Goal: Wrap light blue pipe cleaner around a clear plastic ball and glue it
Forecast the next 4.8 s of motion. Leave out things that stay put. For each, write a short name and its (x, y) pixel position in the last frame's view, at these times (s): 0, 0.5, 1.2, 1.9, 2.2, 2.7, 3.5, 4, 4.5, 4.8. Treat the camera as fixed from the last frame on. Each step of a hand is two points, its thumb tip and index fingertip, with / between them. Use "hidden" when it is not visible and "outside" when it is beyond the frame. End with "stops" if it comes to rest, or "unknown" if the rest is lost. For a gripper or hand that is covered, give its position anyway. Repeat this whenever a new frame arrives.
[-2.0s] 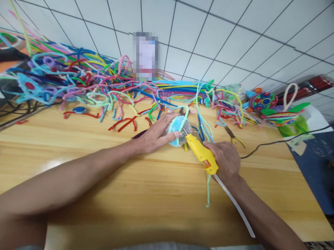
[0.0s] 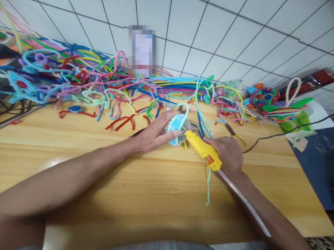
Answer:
yellow hot glue gun: (204, 149) (205, 150) (214, 144) (249, 141) (267, 139) stops
left hand: (179, 135)/(184, 114) (178, 135)/(183, 115) (178, 135)/(183, 115) (179, 137)/(183, 117) (180, 138)/(184, 117) (180, 139)/(186, 119) (180, 140)/(186, 120) (180, 145)/(188, 122) (180, 144)/(190, 126) (181, 141)/(186, 126)
right hand: (206, 150)/(203, 137) (206, 149)/(202, 138) (212, 142)/(211, 136) unknown

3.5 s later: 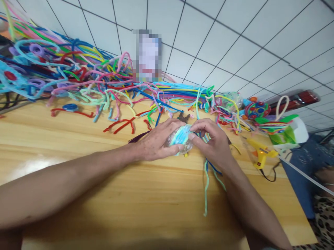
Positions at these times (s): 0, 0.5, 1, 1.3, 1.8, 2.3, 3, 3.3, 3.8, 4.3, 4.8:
left hand: (181, 148)/(188, 128) (181, 152)/(191, 130) (181, 151)/(193, 135) (182, 149)/(189, 135) (182, 148)/(189, 133) (182, 146)/(189, 133) (181, 144)/(188, 135) (181, 143)/(188, 135) (181, 144)/(186, 132) stops
right hand: (190, 133)/(190, 133) (190, 135)/(190, 132) (188, 135)/(188, 127) (193, 134)/(193, 124) (185, 150)/(183, 138) (183, 150)/(183, 136) (182, 151)/(183, 137) (182, 151)/(182, 136) (180, 152)/(183, 135) stops

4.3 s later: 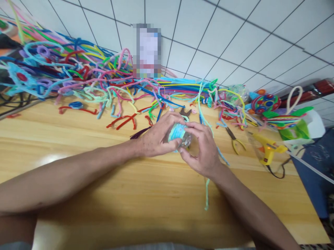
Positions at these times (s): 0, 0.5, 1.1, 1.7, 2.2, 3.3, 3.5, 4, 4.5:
left hand: (181, 141)/(187, 127) (180, 141)/(187, 126) (182, 143)/(190, 119) (182, 142)/(189, 123) (182, 142)/(191, 125) (180, 146)/(193, 129) (180, 146)/(194, 135) (180, 142)/(191, 131) (178, 138)/(189, 130)
right hand: (180, 146)/(183, 129) (179, 146)/(183, 130) (180, 144)/(182, 129) (184, 145)/(187, 123) (191, 136)/(184, 121) (193, 128)/(195, 130) (193, 128)/(195, 130) (189, 135)/(190, 125) (178, 144)/(187, 120)

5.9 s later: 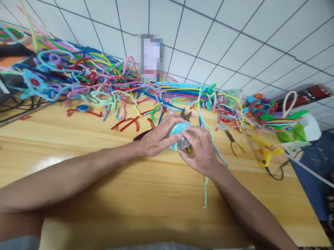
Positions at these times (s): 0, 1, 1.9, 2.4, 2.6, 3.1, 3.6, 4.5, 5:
yellow hot glue gun: (267, 149) (267, 149) (267, 149) (269, 139) (231, 150) (209, 151) (205, 155) stops
right hand: (181, 146)/(181, 130) (179, 147)/(184, 129) (268, 173)/(279, 175) (255, 142)/(255, 146) (222, 152)/(223, 147) (208, 152)/(201, 142) (204, 153)/(200, 145) (205, 153)/(200, 145) (208, 156)/(201, 145)

